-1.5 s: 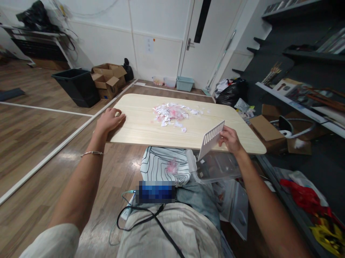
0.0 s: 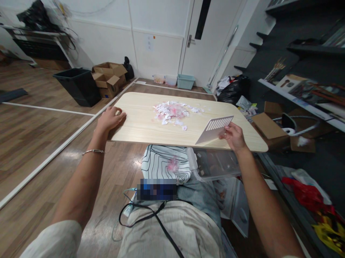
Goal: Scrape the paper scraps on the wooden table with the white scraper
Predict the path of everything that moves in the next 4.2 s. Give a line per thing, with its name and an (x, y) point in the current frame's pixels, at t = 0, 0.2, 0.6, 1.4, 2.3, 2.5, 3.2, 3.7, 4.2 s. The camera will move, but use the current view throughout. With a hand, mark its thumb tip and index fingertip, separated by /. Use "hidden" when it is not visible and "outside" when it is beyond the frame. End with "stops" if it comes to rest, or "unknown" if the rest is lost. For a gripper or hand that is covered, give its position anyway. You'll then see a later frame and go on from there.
small white paper scrap: (184, 128) (184, 128) (184, 128) (184, 128) (186, 128) (188, 137) stops
right hand: (221, 127)/(223, 124) (223, 124)/(226, 124) (226, 120)/(226, 122) (224, 120)/(226, 123) (224, 124)/(220, 128) (223, 122)/(221, 125) (221, 124)/(222, 126) (227, 122)/(231, 124) (216, 125)/(219, 126)

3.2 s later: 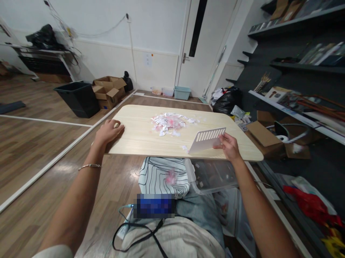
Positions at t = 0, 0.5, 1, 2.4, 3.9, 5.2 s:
white slotted scraper: (207, 140) (213, 134) (204, 140) (208, 138) (209, 138) (211, 141)
right hand: (216, 135)/(217, 136) (221, 132)/(225, 134) (211, 136)/(214, 136) (216, 135)/(221, 136) stops

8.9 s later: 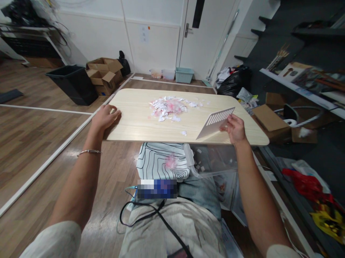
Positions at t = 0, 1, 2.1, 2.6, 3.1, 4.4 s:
small white paper scrap: (184, 133) (184, 133) (184, 133) (184, 133) (192, 132) (191, 127)

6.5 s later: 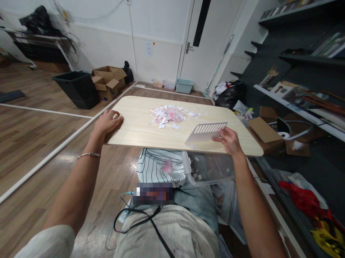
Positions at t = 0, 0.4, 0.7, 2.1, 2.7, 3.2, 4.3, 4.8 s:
white slotted scraper: (206, 133) (207, 136) (208, 139) (206, 139) (215, 137) (220, 133) (215, 129) (213, 132)
right hand: (214, 132)/(217, 130) (215, 131)/(218, 132) (216, 130)/(218, 133) (216, 131)/(219, 134) (220, 128)/(223, 130) (220, 127)/(225, 128) (228, 124)/(229, 128) (226, 129)/(230, 136)

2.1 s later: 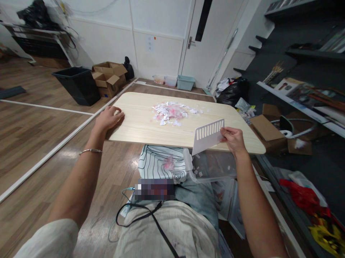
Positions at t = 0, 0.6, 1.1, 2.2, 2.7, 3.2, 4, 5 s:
white slotted scraper: (208, 137) (217, 134) (222, 131) (217, 127) (215, 130) (205, 136) stops
right hand: (218, 129)/(221, 132) (223, 125)/(225, 128) (222, 125)/(227, 126) (230, 121)/(231, 126) (228, 126)/(232, 134) (216, 130)/(223, 138) (212, 133)/(218, 139) (214, 129)/(218, 135)

